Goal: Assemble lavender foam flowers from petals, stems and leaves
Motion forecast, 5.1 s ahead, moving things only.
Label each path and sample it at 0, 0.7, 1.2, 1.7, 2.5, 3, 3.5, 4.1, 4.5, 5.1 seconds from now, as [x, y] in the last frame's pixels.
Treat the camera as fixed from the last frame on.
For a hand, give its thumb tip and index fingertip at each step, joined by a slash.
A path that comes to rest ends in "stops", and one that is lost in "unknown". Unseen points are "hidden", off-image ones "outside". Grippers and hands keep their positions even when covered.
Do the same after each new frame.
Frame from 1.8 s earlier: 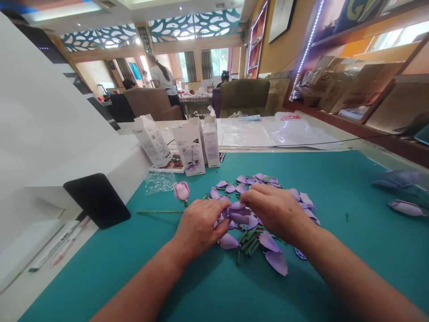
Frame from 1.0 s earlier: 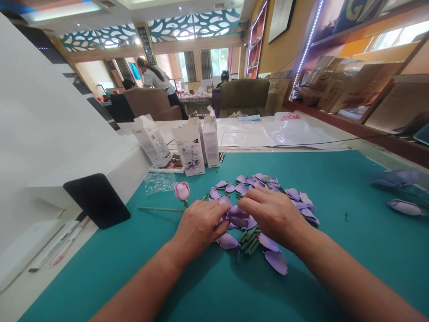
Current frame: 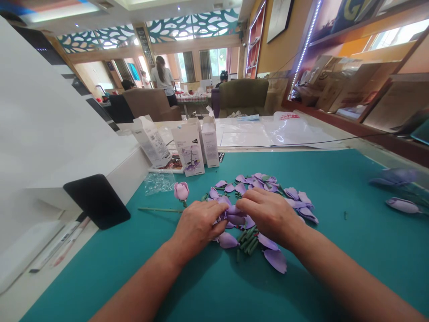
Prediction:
lavender flower on green stem: [229, 215] [222, 204] [228, 211] [226, 212] [217, 198] [216, 194] [225, 164] [242, 170] [243, 173] [243, 186]
lavender petal: hidden hidden hidden hidden hidden [248, 181] [262, 178] [266, 184] [262, 190] hidden
left hand: [223, 218]/[227, 212] [216, 209]/[221, 200] [221, 215]/[226, 204] [221, 215]/[226, 207] [210, 203]/[215, 191] [215, 201]/[219, 187] [231, 175]/[221, 189] [246, 187]/[239, 196] [248, 189]/[244, 200] [241, 194]/[243, 183]
right hand: [247, 203]/[242, 213] [248, 186]/[239, 186] [240, 196]/[231, 199] [236, 199]/[230, 205] [230, 187]/[229, 190] [246, 185]/[247, 191] [263, 184]/[253, 184] [273, 186]/[260, 190] [272, 190]/[255, 193] [265, 204]/[267, 165]

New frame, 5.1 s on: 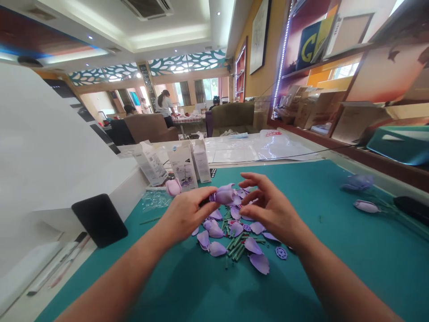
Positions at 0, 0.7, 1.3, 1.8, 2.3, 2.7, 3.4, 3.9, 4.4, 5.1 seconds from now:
lavender flower on green stem: [222, 195] [222, 217] [222, 217] [221, 218] [220, 218] [219, 218] [226, 200] stops
lavender petal: hidden [268, 197] [268, 197] [268, 197] [285, 203] [271, 208] [255, 196] [249, 197] [231, 210] [231, 208]
left hand: [219, 201]/[224, 193] [215, 222]/[218, 211] [216, 223]/[219, 210] [216, 225]/[219, 211] [214, 221]/[217, 211] [213, 222]/[217, 212] [220, 209]/[224, 199] [217, 205]/[223, 198] [219, 201]/[225, 200] [220, 201]/[226, 200]
right hand: [237, 207]/[240, 178] [227, 226]/[223, 210] [227, 225]/[222, 210] [225, 226]/[222, 212] [283, 197]/[279, 197] [271, 204]/[265, 201] [253, 196]/[256, 203] [251, 201]/[249, 214] [237, 214]/[231, 222] [236, 215]/[232, 218]

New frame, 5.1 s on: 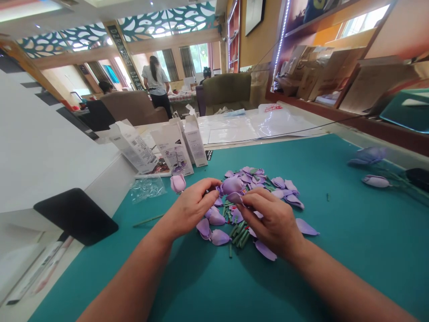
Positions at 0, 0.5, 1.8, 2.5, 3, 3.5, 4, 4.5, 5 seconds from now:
lavender flower on green stem: [229, 187] [230, 188] [230, 189] [221, 187] [213, 187] [211, 187] [219, 183] [226, 186] [231, 188]
pink rosebud on green stem: [178, 183] [178, 183] [178, 183] [181, 189] [193, 222] stops
lavender petal: [252, 232] [252, 232] [252, 232] [252, 232] [252, 232] [249, 226] [242, 201] [242, 196] [244, 195]
left hand: [220, 189]/[226, 187] [221, 190]/[228, 188] [221, 200]/[228, 189] [210, 193]/[217, 187] [204, 199]/[213, 194] [201, 200]/[211, 195] [214, 198]/[219, 191] [221, 190]/[225, 195] [224, 193]/[226, 199]
right hand: [241, 205]/[236, 209] [240, 203]/[238, 210] [238, 201]/[238, 208] [258, 190]/[255, 194] [262, 226]/[258, 225] [259, 226]/[255, 230] [248, 195]/[250, 198] [245, 199]/[249, 204] [245, 198]/[249, 204]

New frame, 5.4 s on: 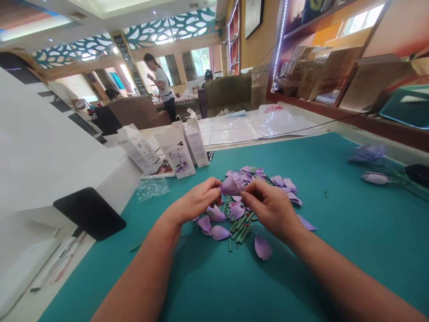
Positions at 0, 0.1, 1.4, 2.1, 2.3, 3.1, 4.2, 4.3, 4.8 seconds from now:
lavender flower on green stem: [229, 185] [229, 185] [230, 189] [223, 184] [222, 183] [219, 181] [222, 184] stops
large lavender petal: [263, 248] [263, 248] [263, 248] [263, 245] [257, 241] [233, 196] [230, 192] stops
left hand: [222, 190]/[225, 196] [222, 190]/[225, 196] [225, 192]/[228, 198] [221, 195]/[221, 190] [220, 196]/[220, 190] [215, 190]/[216, 192] [217, 191]/[219, 193] stops
right hand: [242, 194]/[246, 201] [243, 195]/[246, 201] [243, 196]/[246, 202] [263, 260]/[263, 244] [267, 251]/[260, 250] [232, 197]/[235, 203] [233, 193]/[239, 202] stops

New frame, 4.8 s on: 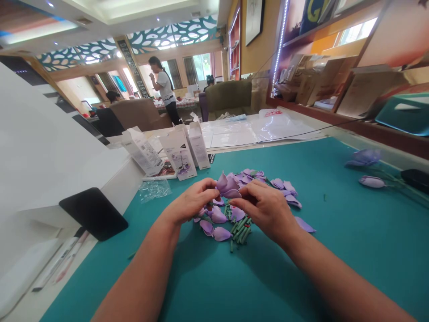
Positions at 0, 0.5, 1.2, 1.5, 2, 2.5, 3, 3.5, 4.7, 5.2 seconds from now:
lavender flower on green stem: [226, 186] [232, 192] [228, 194] [227, 195] [227, 194] [219, 188] [215, 188] [215, 188] [220, 190] [222, 191]
pink rosebud on green stem: [197, 218] [206, 224] [200, 229] stops
lavender petal: [237, 213] [237, 213] [237, 213] [237, 213] [237, 213] [237, 213] [236, 210] [238, 205] [230, 192] [230, 193]
left hand: [222, 193]/[222, 194] [227, 196]/[230, 197] [220, 196]/[225, 196] [219, 197]/[224, 200] [224, 203]/[226, 198] [214, 198]/[214, 198] [210, 198]/[212, 199] [210, 198]/[212, 198] [215, 196]/[218, 198] [217, 199]/[219, 200]
right hand: [235, 195]/[242, 204] [242, 194]/[235, 178] [233, 194]/[232, 191] [230, 196]/[232, 194] [231, 194]/[234, 194] [244, 190]/[242, 190] [237, 211]/[231, 210] [241, 201]/[237, 200] [234, 199]/[234, 200] [233, 201]/[237, 206]

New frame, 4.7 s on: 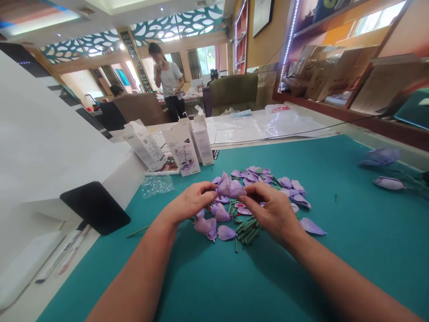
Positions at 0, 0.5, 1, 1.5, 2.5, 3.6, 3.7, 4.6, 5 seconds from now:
lavender flower on green stem: [226, 187] [228, 189] [229, 189] [231, 191] [230, 191] [233, 193] [232, 193] [232, 193] [231, 196]
left hand: [220, 194]/[223, 196] [222, 197]/[224, 198] [224, 198]/[225, 199] [224, 199]/[226, 201] [222, 203]/[223, 203] [220, 205]/[220, 205] [219, 204]/[219, 205] [215, 206]/[219, 202] [213, 206]/[218, 206]
right hand: [241, 197]/[240, 198] [240, 199]/[244, 205] [239, 200]/[246, 208] [240, 201]/[247, 208] [240, 199]/[243, 203] [244, 194]/[244, 190] [244, 193]/[244, 190] [241, 193]/[242, 190] [239, 196]/[237, 190]

